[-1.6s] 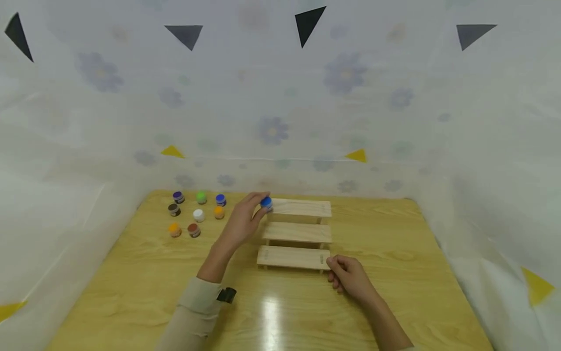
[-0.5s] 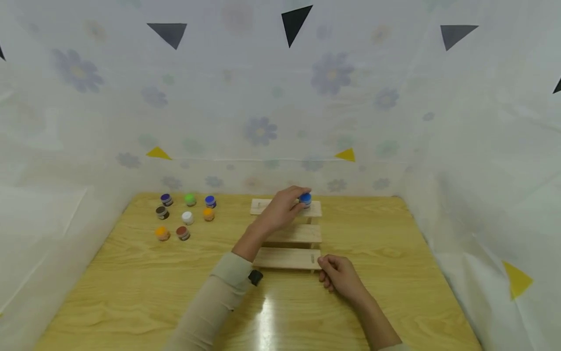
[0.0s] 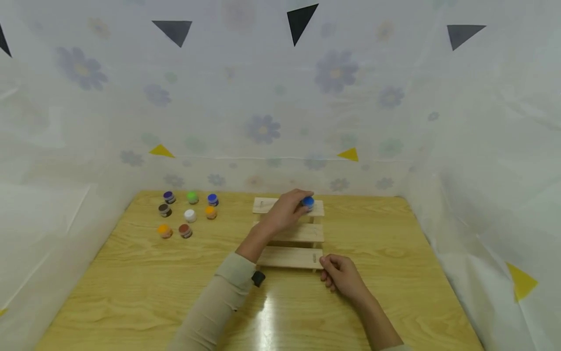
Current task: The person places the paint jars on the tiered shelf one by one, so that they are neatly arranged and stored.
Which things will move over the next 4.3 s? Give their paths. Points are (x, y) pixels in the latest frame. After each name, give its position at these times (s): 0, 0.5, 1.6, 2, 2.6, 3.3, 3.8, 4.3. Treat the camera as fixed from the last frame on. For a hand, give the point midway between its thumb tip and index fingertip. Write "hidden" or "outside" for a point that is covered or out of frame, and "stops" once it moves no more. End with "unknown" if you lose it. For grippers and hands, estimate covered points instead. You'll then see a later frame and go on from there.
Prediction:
orange paint jar: (210, 213) (210, 213) (210, 213) (210, 213) (210, 213) (210, 213) (210, 211) (221, 206)
left hand: (315, 200) (310, 200) (284, 200) (264, 200) (228, 209) (211, 205) (213, 206) (226, 202)

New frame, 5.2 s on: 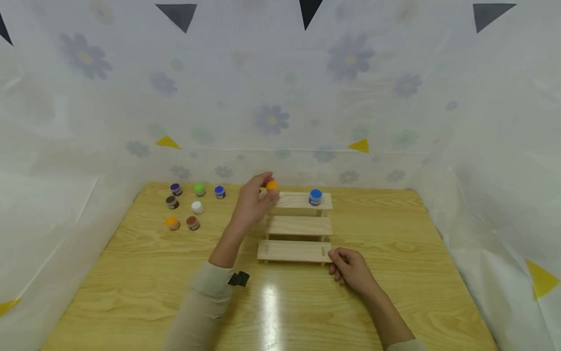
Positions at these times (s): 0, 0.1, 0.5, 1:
orange paint jar: (272, 187) (277, 189) (289, 192) (290, 195)
left hand: (277, 182) (282, 183) (294, 188) (295, 191)

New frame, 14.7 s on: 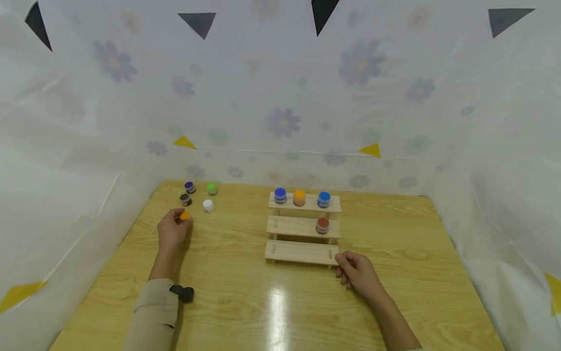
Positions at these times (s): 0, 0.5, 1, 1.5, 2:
orange paint jar: (185, 216) (201, 220) (237, 219) (270, 223) (295, 223)
left hand: (189, 215) (205, 217) (242, 217) (276, 220) (303, 221)

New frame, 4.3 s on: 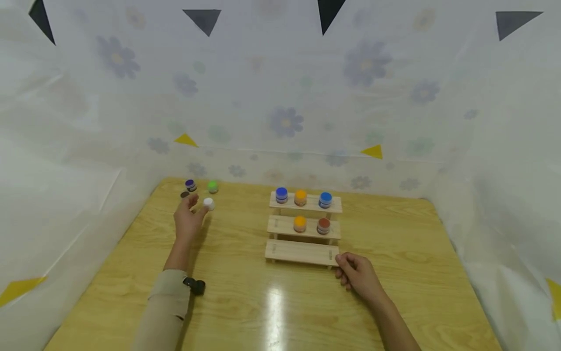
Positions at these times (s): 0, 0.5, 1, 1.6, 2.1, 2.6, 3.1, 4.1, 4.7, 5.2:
white paint jar: (209, 204) (208, 203) (214, 205) (242, 213) (271, 219) (280, 221) stops
left hand: (204, 200) (209, 201) (217, 204) (248, 213) (278, 220) (288, 221) (282, 221) (200, 202) (187, 196) (190, 198)

